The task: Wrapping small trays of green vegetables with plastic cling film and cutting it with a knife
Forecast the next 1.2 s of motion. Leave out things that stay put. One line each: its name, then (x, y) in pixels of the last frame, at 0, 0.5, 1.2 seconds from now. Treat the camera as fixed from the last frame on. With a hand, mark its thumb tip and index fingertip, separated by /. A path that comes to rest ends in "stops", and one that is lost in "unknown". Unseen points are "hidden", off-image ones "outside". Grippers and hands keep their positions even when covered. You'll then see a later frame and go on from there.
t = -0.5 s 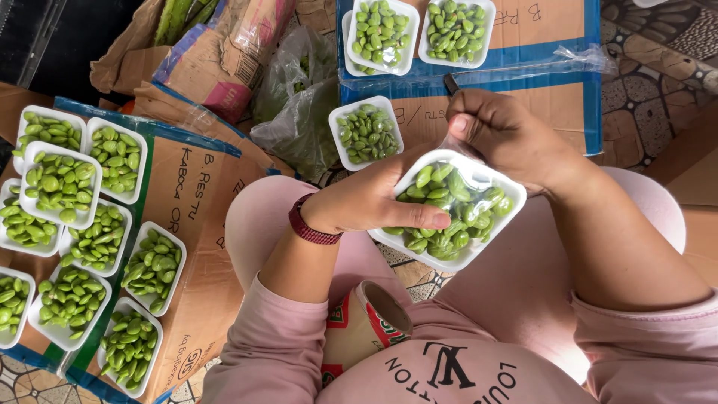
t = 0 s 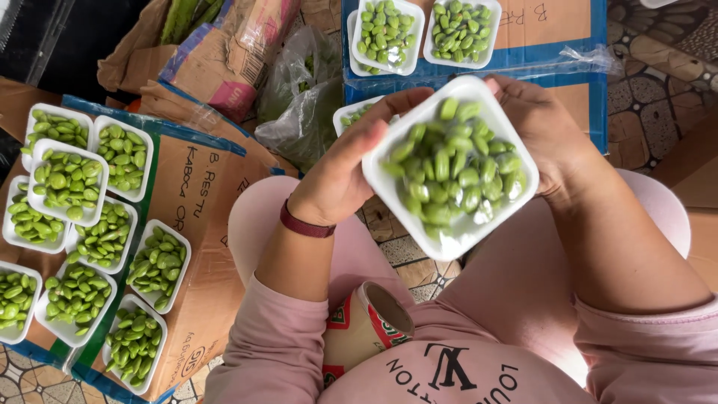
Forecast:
cling-wrapped white tray of green beans: (451, 167) (432, 145) (433, 147)
left hand: (382, 132)/(428, 101) (340, 119)/(422, 91) (392, 111)/(398, 83)
right hand: (480, 93)/(477, 104) (475, 98)/(462, 86) (485, 81)/(469, 95)

